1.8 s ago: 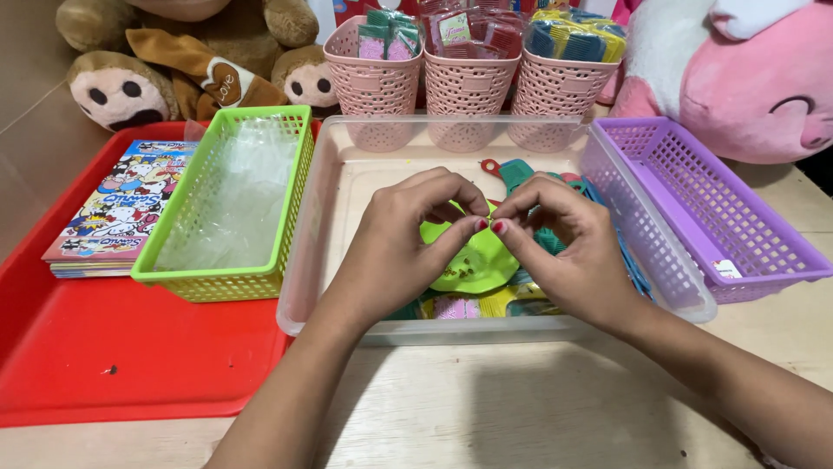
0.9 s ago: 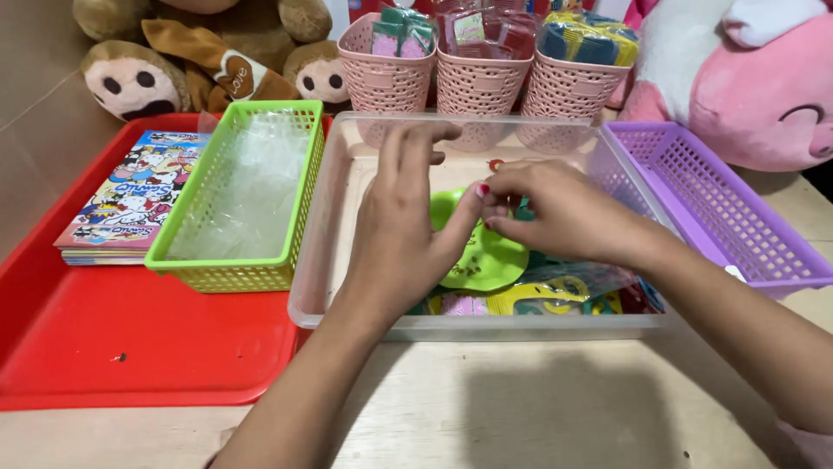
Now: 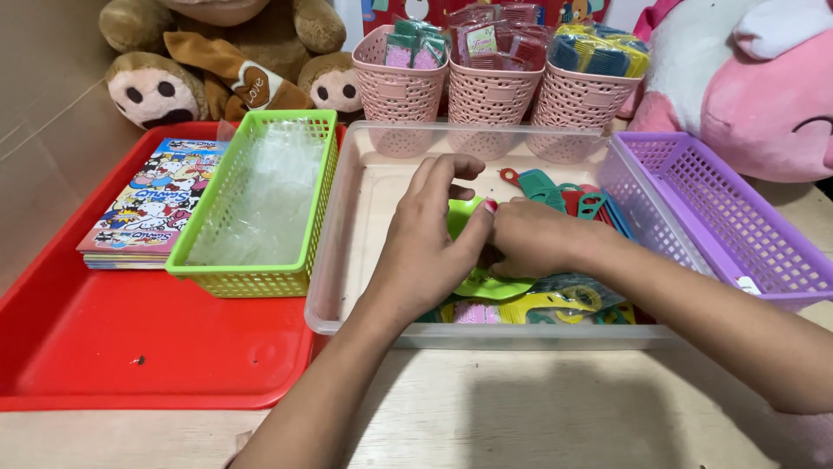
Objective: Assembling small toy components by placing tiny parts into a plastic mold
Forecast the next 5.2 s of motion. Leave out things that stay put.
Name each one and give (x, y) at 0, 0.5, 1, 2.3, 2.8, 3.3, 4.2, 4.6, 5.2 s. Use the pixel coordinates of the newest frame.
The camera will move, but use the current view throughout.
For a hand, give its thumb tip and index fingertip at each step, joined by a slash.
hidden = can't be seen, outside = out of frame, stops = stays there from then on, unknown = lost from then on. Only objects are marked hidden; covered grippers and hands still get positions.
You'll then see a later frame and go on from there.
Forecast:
tiny gold metal piece: hidden hidden (520, 211) (521, 230) (520, 236) (523, 245) (525, 236) (526, 233) (529, 241)
left hand: (483, 209)/(480, 175) (477, 204)/(477, 173) (504, 240)/(519, 213) (511, 239)/(520, 235) (511, 250)/(510, 246) (517, 259)/(515, 256) (517, 241)/(524, 237) (518, 237)/(527, 229) (523, 238)/(525, 239)
right hand: (494, 264)/(500, 258) (485, 261)/(491, 261) (517, 221)/(511, 225) (526, 231)/(523, 229) (528, 233)/(522, 235) (530, 240)/(527, 241) (531, 235)/(534, 228) (532, 230)/(535, 224) (535, 238)/(537, 233)

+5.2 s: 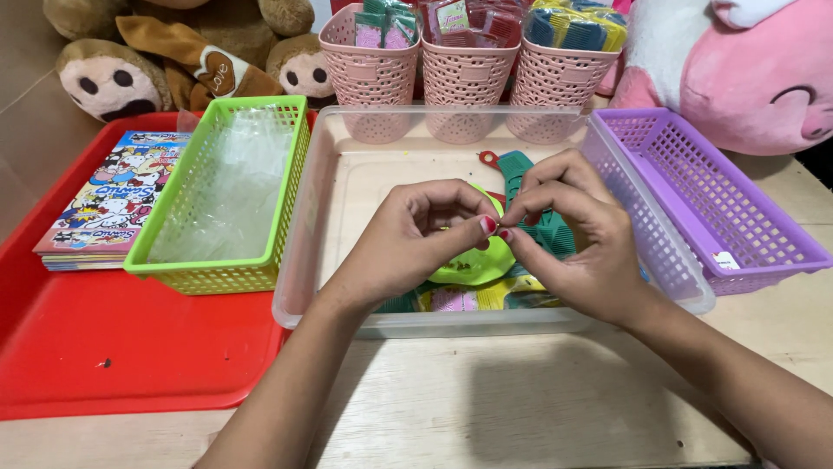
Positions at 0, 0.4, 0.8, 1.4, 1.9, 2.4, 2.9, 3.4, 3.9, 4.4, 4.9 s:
tiny gold metal piece: (498, 227) (502, 225) (508, 211) (513, 213) (507, 227) (514, 231) (492, 230) (503, 259) (515, 255) (527, 246) (531, 248)
left hand: (492, 223)/(495, 225) (495, 226)/(499, 226) (497, 212)/(498, 204) (491, 217)/(506, 212) (492, 245)/(493, 231) (497, 236)/(501, 225) (484, 227)/(488, 229) (501, 258)/(498, 265) (509, 252)/(502, 267) (518, 252)/(514, 261) (525, 254)/(513, 268)
right hand: (504, 223)/(505, 218) (504, 225)/(511, 216) (514, 209)/(514, 205) (513, 212)/(510, 207) (501, 232)/(496, 235) (520, 232)/(513, 236) (509, 227)/(497, 227) (515, 259)/(513, 252) (514, 254)/(530, 242) (538, 240)/(542, 236) (545, 237)/(549, 238)

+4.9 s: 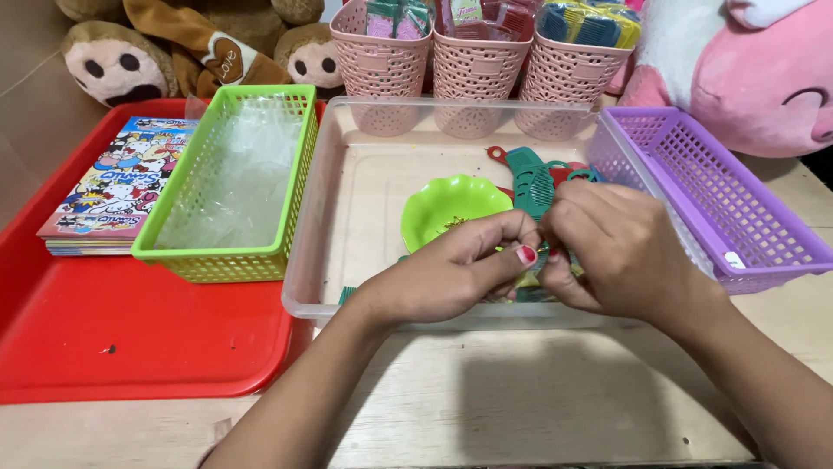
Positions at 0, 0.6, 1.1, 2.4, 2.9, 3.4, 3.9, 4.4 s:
tiny gold metal piece: (541, 246) (529, 220) (532, 237) (509, 225) (505, 229) (496, 226) hidden hidden
left hand: (536, 252)/(523, 266) (518, 223)/(516, 231) (519, 240)/(512, 251) (494, 232)/(478, 244) (491, 237)/(470, 243) (481, 227)/(471, 227) (448, 187)/(451, 172) (393, 130)/(408, 132)
right hand: (555, 235)/(559, 237) (541, 220)/(535, 214) (545, 229)/(551, 246) (515, 221)/(519, 229) (514, 231)/(529, 234) (509, 232)/(521, 238) (472, 213)/(481, 208) (463, 259)/(461, 246)

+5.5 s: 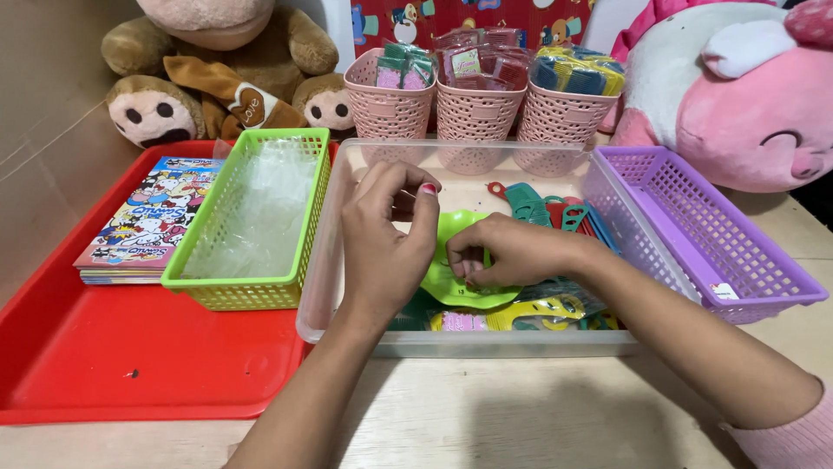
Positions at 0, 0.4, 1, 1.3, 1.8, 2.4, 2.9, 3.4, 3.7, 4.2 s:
tiny gold metal piece: (466, 276) (468, 236) (493, 234) (494, 234) (497, 234) (495, 233) (477, 226) (476, 231) (475, 246) (474, 255)
left hand: (422, 186)/(431, 192) (454, 219)/(455, 206) (485, 238)/(489, 232) (487, 238)/(487, 233) (487, 241)/(490, 235) (487, 241)/(488, 230) (471, 233)/(478, 222) (465, 236)/(474, 213) (463, 249)/(461, 201) (465, 258)/(456, 191)
right hand: (472, 281)/(463, 281) (475, 240)/(465, 232) (500, 235)/(497, 211) (501, 239)/(497, 217) (499, 237)/(499, 221) (503, 234)/(495, 227) (502, 286)/(482, 292) (488, 249)/(473, 238) (494, 242)/(481, 234) (485, 261)/(480, 257)

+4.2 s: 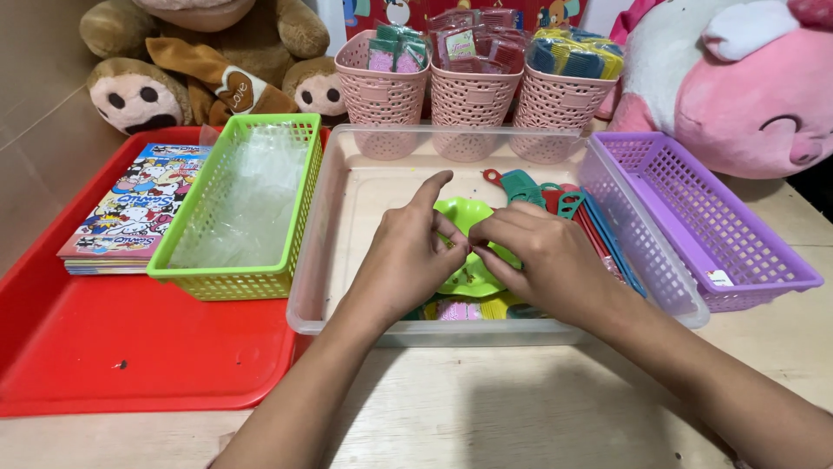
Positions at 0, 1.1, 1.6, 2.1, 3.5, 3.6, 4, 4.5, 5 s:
tiny gold metal piece: (469, 244) (499, 244) (477, 235) hidden (479, 233) (480, 236) (491, 232) (494, 228) (497, 225)
left hand: (460, 246)/(450, 178) (490, 242)/(462, 135) (467, 237)/(449, 168) (493, 259)/(488, 203) (470, 233)/(448, 204) (471, 237)/(449, 206) (484, 234)/(482, 236) (482, 230)/(480, 240) (486, 237)/(475, 242)
right hand: (480, 249)/(475, 245) (504, 242)/(499, 237) (486, 232)/(484, 230) (494, 258)/(495, 253) (489, 245)/(481, 230) (480, 242)/(484, 232) (500, 226)/(498, 224) (497, 226)/(503, 218) (509, 222)/(509, 219)

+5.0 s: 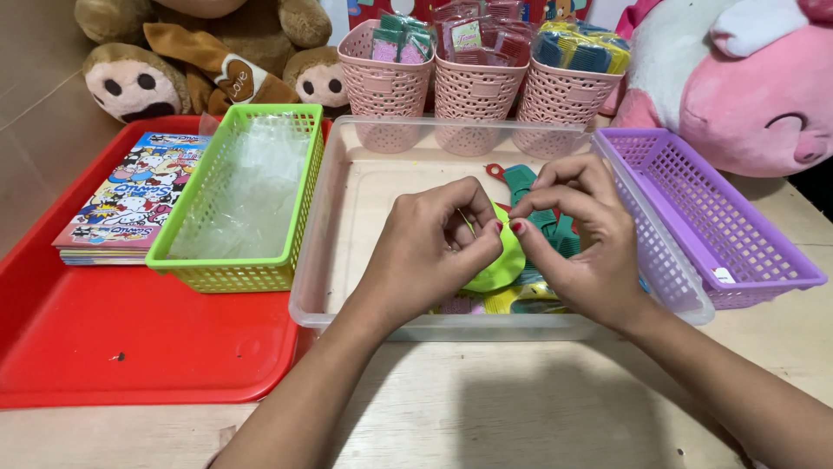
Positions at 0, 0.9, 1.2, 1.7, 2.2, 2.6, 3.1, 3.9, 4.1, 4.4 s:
left hand: (494, 232)/(483, 237) (443, 187)/(431, 146) (444, 191)/(435, 150) (453, 197)/(446, 163) (453, 201)/(450, 179) (445, 198)/(445, 183) (481, 234)/(490, 214) (491, 230)/(490, 222) (489, 234)/(491, 226) (492, 245)/(493, 232)
right hand: (517, 217)/(517, 214) (467, 227)/(464, 219) (462, 215)/(462, 218) (477, 269)/(471, 255) (475, 265)/(466, 261) (462, 246)/(453, 248) (493, 219)/(492, 230) (501, 222)/(504, 213) (497, 223)/(501, 216) (500, 230)/(499, 228)

